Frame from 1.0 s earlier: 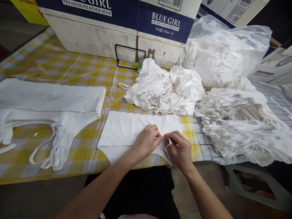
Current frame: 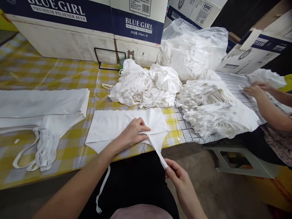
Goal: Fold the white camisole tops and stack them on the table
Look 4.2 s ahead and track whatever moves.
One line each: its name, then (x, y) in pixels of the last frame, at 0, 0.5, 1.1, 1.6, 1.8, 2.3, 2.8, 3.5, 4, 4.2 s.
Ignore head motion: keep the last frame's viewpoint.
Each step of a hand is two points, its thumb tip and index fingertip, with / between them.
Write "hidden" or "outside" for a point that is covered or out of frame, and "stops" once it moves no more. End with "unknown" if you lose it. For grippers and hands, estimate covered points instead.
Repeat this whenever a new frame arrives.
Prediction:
white camisole top: (124, 127) (124, 126) (124, 134) (111, 144) (108, 146) (105, 146) (88, 155) (104, 144) (112, 139) (115, 138)
left hand: (148, 136)/(152, 131) (142, 138)/(148, 128) (96, 160)/(108, 149) (94, 163)/(107, 150) (94, 167)/(107, 152) (94, 177)/(105, 151) (109, 184)/(123, 167) (108, 165)/(111, 148) (108, 163)/(108, 171) (110, 163)/(109, 170)
right hand: (167, 166)/(163, 161) (166, 174)/(164, 170) (95, 202)/outside unknown

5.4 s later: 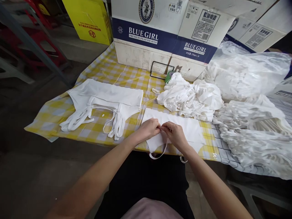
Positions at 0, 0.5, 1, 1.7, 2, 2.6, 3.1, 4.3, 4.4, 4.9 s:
white camisole top: (176, 128) (175, 128) (179, 131) (177, 133) (179, 130) (187, 128) (239, 118) (182, 150) (182, 150) (192, 154)
left hand: (162, 129)/(159, 132) (161, 129)/(160, 132) (160, 130)/(158, 133) (157, 136)/(161, 134) (152, 126)/(155, 126) (150, 113)/(146, 113) (157, 99)/(154, 101) (132, 157)/(135, 163) (132, 157)/(134, 164) (132, 150)/(124, 154)
right hand: (163, 127)/(161, 130) (166, 128)/(164, 132) (165, 130)/(164, 133) (167, 146)/(162, 142) (157, 193)/(149, 178) (202, 126)/(204, 127) (217, 118)/(212, 119) (214, 169)/(210, 170) (215, 170)/(212, 171) (228, 167)/(229, 169)

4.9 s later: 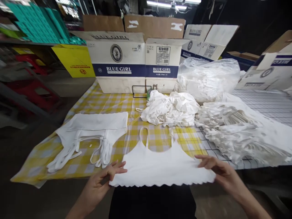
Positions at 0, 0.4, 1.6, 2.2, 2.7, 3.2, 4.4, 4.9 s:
white camisole top: (160, 167) (81, 167) (98, 126) (90, 127) stops
white camisole top: hidden hidden hidden (151, 108) (127, 75) (159, 104) (151, 138) (150, 137)
left hand: (116, 177)/(108, 183) outside/(2, 143) (74, 116)/(73, 112) (145, 119)/(148, 116) (120, 48)/(123, 50) unknown
right hand: (207, 170)/(209, 173) (131, 145)/(136, 144) (130, 116)/(128, 111) (157, 112)/(155, 110) (168, 113)/(164, 106) (172, 89)/(169, 93) (169, 127)/(167, 126) (163, 138)/(160, 136)

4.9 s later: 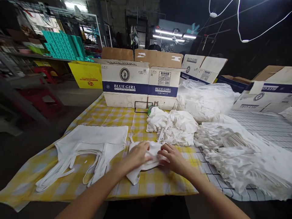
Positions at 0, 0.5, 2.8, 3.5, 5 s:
white camisole top: (150, 156) (154, 151) hidden (200, 189) hidden
left hand: (148, 155)/(148, 151) (143, 142)/(144, 146) outside (191, 172)/(188, 136) unknown
right hand: (162, 158)/(160, 155) (171, 146)/(168, 145) unknown

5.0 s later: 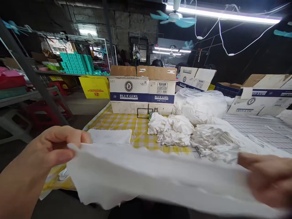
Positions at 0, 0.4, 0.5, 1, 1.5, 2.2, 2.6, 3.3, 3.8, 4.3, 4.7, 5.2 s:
white camisole top: hidden (156, 184) (157, 178) (158, 160) (159, 157) (158, 155) (157, 156) (157, 158) (162, 155) (161, 155) (158, 153) (155, 155)

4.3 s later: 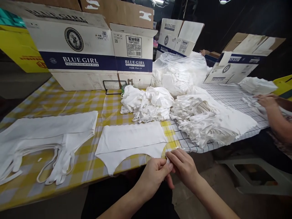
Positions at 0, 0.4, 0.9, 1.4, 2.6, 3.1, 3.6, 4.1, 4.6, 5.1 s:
white camisole top: (131, 142) (130, 139) (127, 140) (126, 141) (130, 140) (131, 143) (124, 150) (135, 142) (125, 152) (119, 153)
left hand: (173, 162)/(176, 175) (146, 146)/(146, 143) (146, 141)/(147, 142) (146, 140)/(146, 143) (138, 147)/(146, 143) (115, 160)/(123, 149) (114, 162)/(124, 150) (100, 208)/(102, 199) outside (93, 178)/(95, 184)
right hand: (171, 159)/(166, 158) (159, 143)/(159, 146) (152, 139)/(152, 142) (146, 139)/(147, 140) (171, 181)/(172, 170) (108, 194)/(108, 190) outside (133, 206)/(128, 209) outside/(84, 216) (107, 195)/(108, 207)

